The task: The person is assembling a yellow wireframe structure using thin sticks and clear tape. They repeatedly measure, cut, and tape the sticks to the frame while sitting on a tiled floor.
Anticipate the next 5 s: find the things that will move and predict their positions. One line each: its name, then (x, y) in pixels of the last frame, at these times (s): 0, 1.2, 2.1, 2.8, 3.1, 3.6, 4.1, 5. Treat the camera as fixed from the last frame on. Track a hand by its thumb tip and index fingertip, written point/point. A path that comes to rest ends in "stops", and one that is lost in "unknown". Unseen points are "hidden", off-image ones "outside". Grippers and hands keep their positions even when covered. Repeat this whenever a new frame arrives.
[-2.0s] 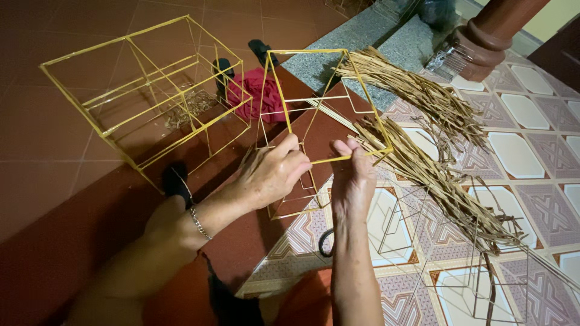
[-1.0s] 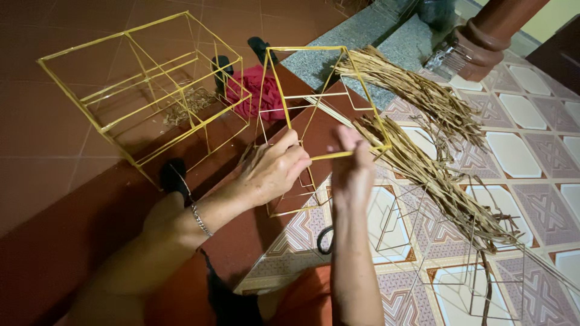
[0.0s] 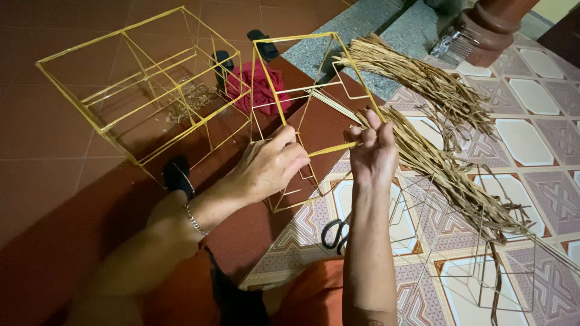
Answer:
black-handled scissors: (339, 229) (349, 214) (363, 228) (301, 240) (305, 245) (290, 218) (283, 212) (259, 246)
roll of yellow tape: hidden hidden (265, 173) (260, 177) (262, 176) (262, 177) (265, 181) (275, 199)
left hand: (306, 163)/(298, 160) (298, 161)/(288, 151) (288, 155)/(282, 151) (281, 158)/(277, 157) (282, 156)/(280, 156) (281, 157)/(279, 157) (282, 164)/(281, 164) (293, 191)/(287, 188)
right hand: (395, 123)/(371, 113) (337, 229)/(349, 221) (375, 236)/(369, 209) (334, 245)/(305, 216) (336, 246)/(309, 220) (320, 216)/(297, 214) (303, 213)/(288, 195) (261, 250)/(267, 222)

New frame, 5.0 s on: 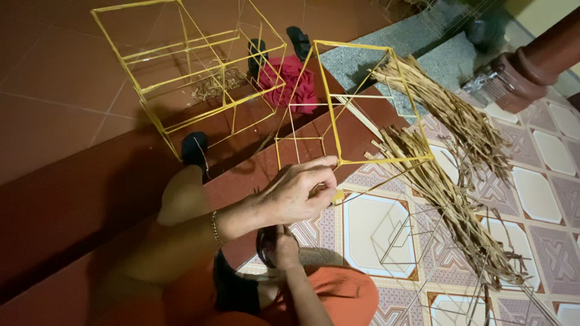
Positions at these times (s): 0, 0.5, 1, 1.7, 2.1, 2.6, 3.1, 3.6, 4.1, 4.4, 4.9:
narrow yellow wire box frame: (344, 125) (344, 125) (344, 125) (344, 125) (344, 125) (344, 125) (344, 125) (354, 128) stops
roll of yellow tape: (313, 194) (300, 184) (288, 192) (286, 144) (305, 97) (306, 95) (308, 95) (306, 101) (305, 91) (304, 90) (302, 94)
left hand: (332, 190)/(327, 186) (310, 177)/(309, 174) (311, 190)/(312, 186) (284, 145)/(290, 143) (327, 94)/(321, 90) (325, 88)/(324, 88) (327, 82)/(334, 83) (319, 94)/(345, 89) (342, 93)/(339, 92) (342, 91)/(344, 92) (345, 94)/(348, 94)
right hand: (268, 242)/(280, 216) (297, 221)/(295, 223) (317, 194)/(322, 193) (400, 127)/(402, 135) (421, 94)/(420, 92) (406, 93)/(411, 95) (406, 96)/(408, 102) (405, 98)/(408, 100) (397, 97)/(398, 106) (400, 101)/(406, 92) (391, 104)/(392, 101)

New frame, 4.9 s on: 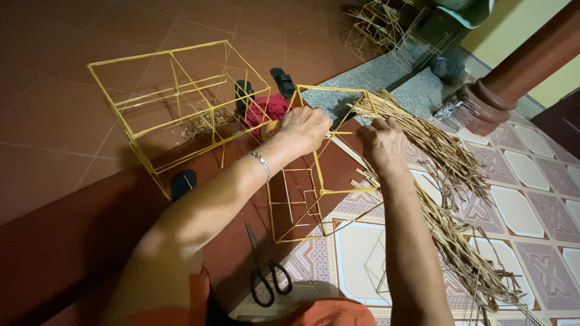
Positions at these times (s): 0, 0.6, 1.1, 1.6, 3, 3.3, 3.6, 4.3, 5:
narrow yellow wire box frame: (326, 162) (327, 158) (347, 161) (327, 172) (319, 167) (316, 173) stops
roll of yellow tape: (275, 131) (293, 150) (290, 162) (260, 209) (269, 238) (261, 247) stops
left hand: (315, 129)/(317, 128) (324, 135)/(315, 138) (328, 164)/(319, 164) (292, 220)/(289, 221) (275, 244)/(283, 232) (288, 244)/(286, 240) (288, 246)/(285, 242) (291, 247)/(289, 244) (292, 247)/(290, 243)
right hand: (357, 135)/(358, 132) (368, 137)/(368, 134) (366, 182)/(378, 167) (329, 226)/(330, 228) (329, 239)/(334, 239) (304, 249)/(300, 251) (302, 250)/(297, 253) (314, 244)/(312, 246) (301, 245)/(298, 246)

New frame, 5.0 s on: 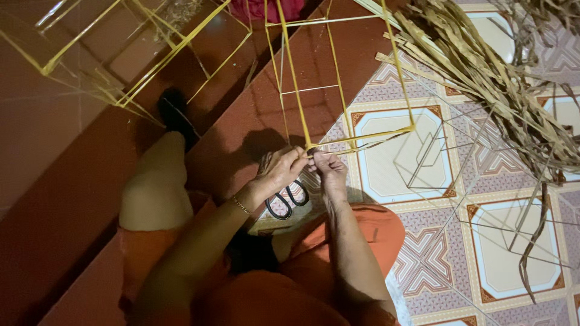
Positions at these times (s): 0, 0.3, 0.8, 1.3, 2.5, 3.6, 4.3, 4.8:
narrow yellow wire box frame: (331, 59) (331, 56) (327, 57) (326, 56) (317, 56) (327, 56) stops
black-handled scissors: (284, 194) (284, 194) (284, 194) (274, 195) (296, 219) (294, 198) (263, 198) (258, 199)
roll of yellow tape: (270, 163) (264, 164) (266, 155) (268, 153) (278, 150) (276, 150) (288, 163) (283, 179)
left hand: (304, 160)/(303, 155) (293, 159)/(295, 152) (297, 152)/(293, 153) (293, 150)/(294, 151) (303, 148)/(300, 148) (292, 150)/(294, 151) (305, 163)/(300, 169) (297, 182)/(296, 182)
right hand: (318, 154)/(315, 155) (321, 153)/(319, 154) (322, 152)/(320, 155) (284, 196)/(289, 181) (308, 217)/(301, 219) (303, 201)/(300, 212) (264, 205)/(279, 183) (278, 201)/(280, 195)

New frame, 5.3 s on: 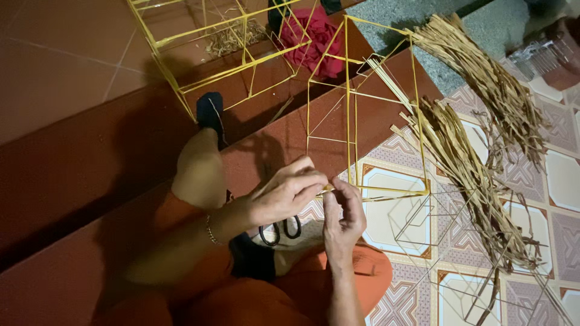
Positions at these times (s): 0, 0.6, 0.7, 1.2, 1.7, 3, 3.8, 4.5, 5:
roll of yellow tape: (304, 188) (299, 188) (294, 182) (323, 148) (328, 93) (315, 98) (327, 94) (321, 86) (315, 89)
left hand: (319, 189)/(325, 183) (318, 194)/(321, 168) (312, 193)/(314, 159) (298, 146)/(307, 148) (352, 95)/(338, 80) (350, 84)/(323, 85) (345, 85)/(332, 88) (339, 83)/(326, 84) (334, 81)/(323, 86)
right hand: (328, 195)/(335, 182) (334, 191)/(333, 189) (340, 186)/(339, 184) (377, 146)/(375, 144) (426, 113)/(426, 107) (401, 103)/(394, 106) (432, 115)/(428, 110) (415, 105)/(415, 107) (412, 109)/(419, 109)

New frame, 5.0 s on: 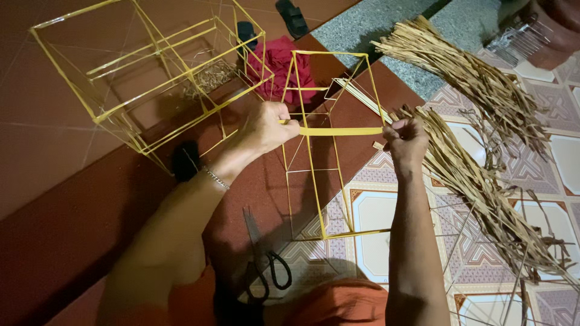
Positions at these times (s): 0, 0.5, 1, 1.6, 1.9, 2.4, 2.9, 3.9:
roll of yellow tape: (274, 134) (274, 134) (276, 132) (277, 129) (279, 127) (279, 129) (275, 133) (281, 146)
left hand: (292, 122)/(282, 129) (298, 135)/(312, 130) (317, 132)/(318, 134) (312, 128)/(313, 132) (314, 130)/(311, 129) (311, 130)/(311, 123) (315, 130)/(311, 127) (294, 139)/(292, 140)
right hand: (387, 128)/(394, 128) (389, 127)/(382, 125) (383, 130)/(380, 131) (366, 134)/(365, 129) (337, 132)/(332, 126) (384, 130)/(381, 114) (383, 132)/(383, 129) (317, 136)/(314, 130)

